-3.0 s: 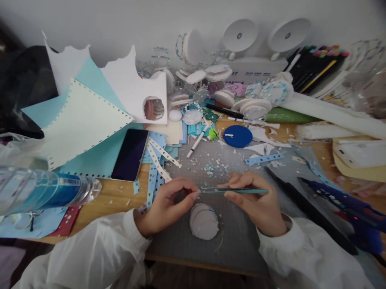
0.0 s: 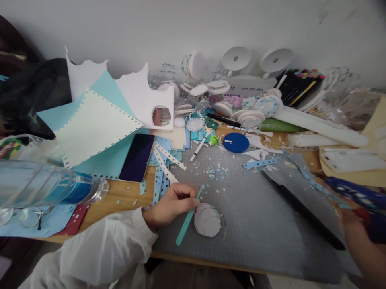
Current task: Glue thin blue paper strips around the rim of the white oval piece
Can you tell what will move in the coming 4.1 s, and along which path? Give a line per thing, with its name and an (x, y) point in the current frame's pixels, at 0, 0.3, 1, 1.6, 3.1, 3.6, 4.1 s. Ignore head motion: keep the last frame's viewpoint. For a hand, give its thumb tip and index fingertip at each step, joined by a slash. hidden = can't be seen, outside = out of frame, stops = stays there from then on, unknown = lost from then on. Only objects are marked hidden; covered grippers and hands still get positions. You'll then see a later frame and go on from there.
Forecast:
teal tweezers: (189, 217) (190, 216) (191, 216) (192, 216) (193, 216) (192, 218) (197, 215)
blue hot glue gun: hidden (330, 179) (251, 183) (250, 184) hidden (344, 210) (344, 210)

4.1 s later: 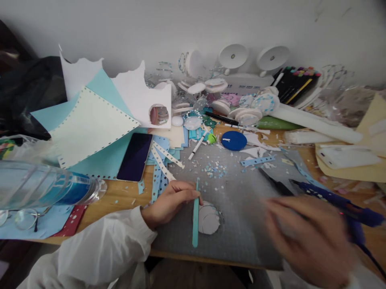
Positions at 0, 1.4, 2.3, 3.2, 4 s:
teal tweezers: (196, 214) (245, 179) (238, 185) (237, 179) (239, 188)
white oval piece with wire loops: (207, 218) (207, 208) (204, 208) stops
left hand: (200, 194)/(196, 207) (209, 200)/(205, 196) stops
right hand: (255, 211)/(246, 204) (237, 180)/(239, 180) (230, 187)/(231, 185) (231, 180)/(232, 180) (229, 190)/(230, 187)

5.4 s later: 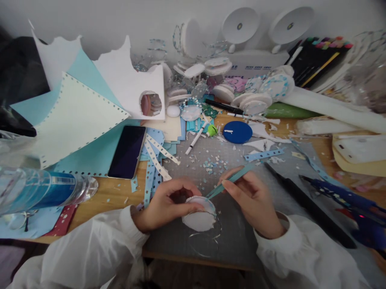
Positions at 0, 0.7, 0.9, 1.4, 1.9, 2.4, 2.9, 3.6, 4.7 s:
teal tweezers: (230, 181) (227, 181) (228, 181) (231, 181) (258, 164) (237, 175) (229, 187) (227, 193) (231, 181)
white oval piece with wire loops: (199, 214) (199, 213) (199, 212) (199, 215) (198, 217) (198, 222) stops
left hand: (202, 209)/(199, 198) (203, 209)/(201, 201) (203, 206)/(200, 198) (202, 206)/(198, 197) (203, 206)/(199, 198) (202, 203)/(211, 199) (198, 197)/(196, 195) (197, 206)/(189, 206) (188, 188)/(189, 187)
right hand: (224, 181)/(224, 181) (221, 179)/(222, 181) (223, 179)/(224, 180) (225, 180)/(225, 181) (246, 165)/(251, 160) (235, 178)/(235, 172) (223, 192)/(225, 188) (233, 191)/(232, 187) (223, 180)/(223, 181)

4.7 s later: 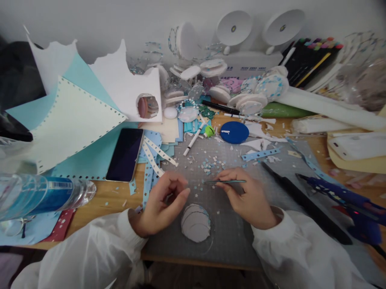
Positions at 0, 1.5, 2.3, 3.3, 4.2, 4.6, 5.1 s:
teal tweezers: (228, 181) (236, 187) (237, 188) (233, 185) (239, 180) (228, 183) (227, 183)
left hand: (186, 190)/(186, 189) (181, 184)/(185, 198) (184, 188)/(188, 199) (187, 187)/(189, 200) (194, 195)/(199, 188) (200, 206)/(203, 196) (197, 201)/(199, 200)
right hand: (220, 181)/(221, 182) (227, 184)/(230, 190) (228, 186)/(229, 189) (226, 184)/(229, 187) (236, 179)/(240, 180) (226, 182)/(229, 183) (227, 182)/(229, 181)

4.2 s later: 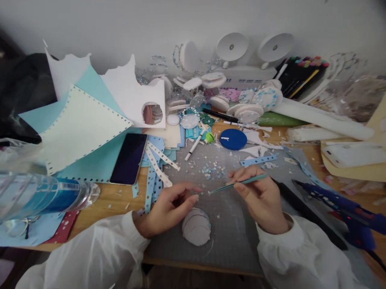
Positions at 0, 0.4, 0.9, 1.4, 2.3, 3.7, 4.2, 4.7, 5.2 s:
teal tweezers: (238, 183) (228, 186) (226, 186) (227, 186) (228, 184) (176, 213) (175, 214) (178, 215) (181, 220)
blue hot glue gun: (346, 210) (346, 210) (346, 210) (346, 210) (346, 210) (346, 210) (316, 204) (283, 198) (249, 191)
left hand: (196, 197)/(200, 192) (201, 208)/(203, 199) (199, 203)/(200, 203) (198, 202)/(201, 202) (198, 201)/(201, 201) (187, 192)/(182, 205) (188, 192)/(181, 206) (191, 196)/(185, 210) (196, 204)/(183, 216)
right hand: (235, 182)/(239, 183) (226, 186)/(229, 186) (227, 186)/(229, 184) (225, 186)/(228, 186) (228, 181)/(231, 184) unknown

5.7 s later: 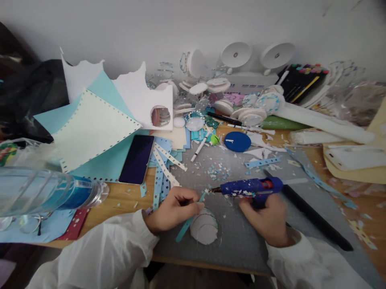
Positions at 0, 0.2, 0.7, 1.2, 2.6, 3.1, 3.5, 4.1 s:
teal tweezers: (191, 218) (191, 217) (191, 218) (191, 218) (190, 218) (191, 217) (189, 217) (211, 221)
blue hot glue gun: (254, 189) (256, 190) (255, 190) (255, 190) hidden hidden (361, 218) (361, 218)
left hand: (205, 204)/(186, 213) (205, 204)/(187, 212) (207, 203)/(189, 213) (206, 205)/(186, 212) (205, 203)/(191, 214) (205, 203)/(195, 214) (204, 199)/(196, 212) (201, 187)/(191, 207)

